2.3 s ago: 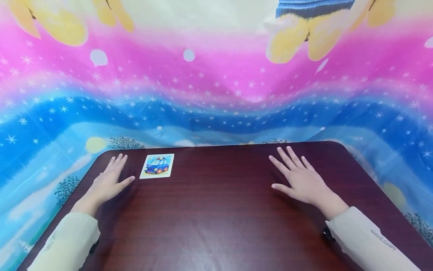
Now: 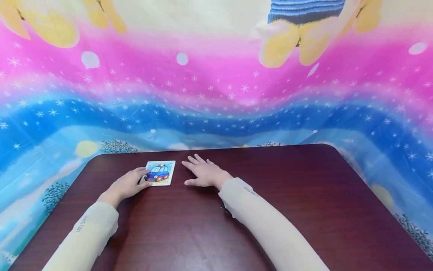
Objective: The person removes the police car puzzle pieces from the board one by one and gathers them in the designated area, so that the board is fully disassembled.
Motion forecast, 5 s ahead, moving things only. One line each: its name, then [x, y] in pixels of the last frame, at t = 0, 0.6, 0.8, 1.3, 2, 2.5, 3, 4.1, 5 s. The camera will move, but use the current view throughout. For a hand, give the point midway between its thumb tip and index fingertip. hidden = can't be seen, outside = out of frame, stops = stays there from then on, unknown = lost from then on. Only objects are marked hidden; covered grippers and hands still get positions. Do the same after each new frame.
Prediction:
police car puzzle board: [159, 173] [171, 180] [174, 180] [179, 182] [186, 186] [194, 191] [203, 196] [216, 214] [223, 228]
left hand: [153, 178] [165, 183] [168, 184] [173, 186] [178, 191] [184, 196] [191, 199] [204, 217] [209, 232]

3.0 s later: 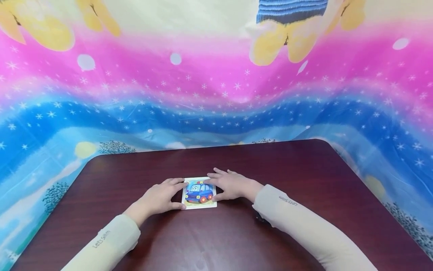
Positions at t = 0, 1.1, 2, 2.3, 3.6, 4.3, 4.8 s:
police car puzzle board: [200, 193] [213, 209] [220, 223] stops
left hand: [188, 196] [201, 212] [206, 227] stops

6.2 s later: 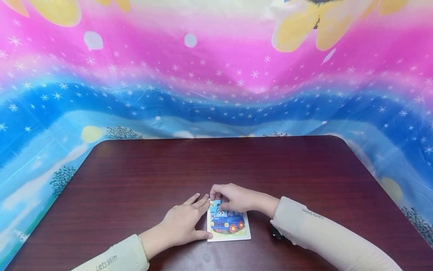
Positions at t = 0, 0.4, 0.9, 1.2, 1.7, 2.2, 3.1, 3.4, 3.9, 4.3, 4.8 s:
blue corner puzzle piece with yellow spot: [216, 205] [216, 206] [224, 201] [232, 196] [250, 189] [262, 188] stops
right hand: [217, 206] [218, 204] [226, 198] [234, 193] [252, 185] [265, 184] [268, 180] [260, 180] [241, 191] [230, 201] [225, 210]

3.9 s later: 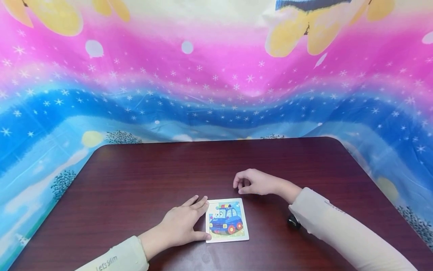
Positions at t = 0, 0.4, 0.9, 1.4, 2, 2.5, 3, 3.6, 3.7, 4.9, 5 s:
puzzle piece with red and yellow siren: [225, 207] [225, 207] [225, 207] [224, 207] [224, 206] [224, 206] [224, 205] [225, 202] [225, 201] [266, 180] [270, 181]
right hand: [239, 192] [228, 202] [223, 211] [222, 212] [223, 212] [222, 209] [224, 206] [224, 201] [224, 200] [268, 178] [271, 178]

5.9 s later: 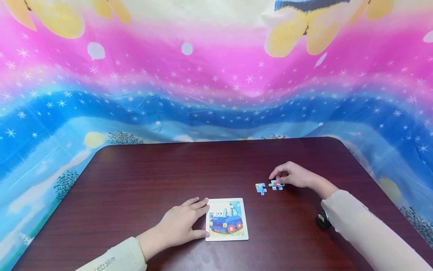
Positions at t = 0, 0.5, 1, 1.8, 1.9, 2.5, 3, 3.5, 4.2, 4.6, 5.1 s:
light blue corner puzzle piece: [235, 206] [235, 206] [235, 206] [235, 206] [235, 206] [236, 204] [235, 205] [236, 205] [236, 204] [241, 197] [265, 183]
right hand: [276, 181] [276, 178] [254, 189] [236, 208] [235, 210] [235, 212] [236, 211] [235, 212] [236, 209] [241, 200] [265, 182]

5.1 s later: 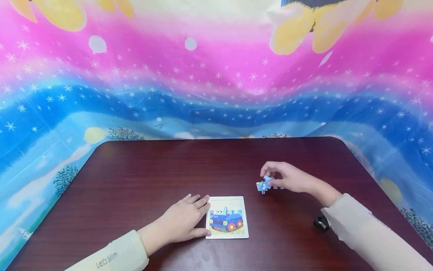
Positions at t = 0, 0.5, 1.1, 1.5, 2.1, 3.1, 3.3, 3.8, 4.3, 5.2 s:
light blue corner puzzle piece: [267, 182] [281, 182] [299, 181] stops
right hand: [267, 182] [281, 180] [298, 179] [301, 179] [297, 176] [233, 205] [227, 209] [223, 216] stops

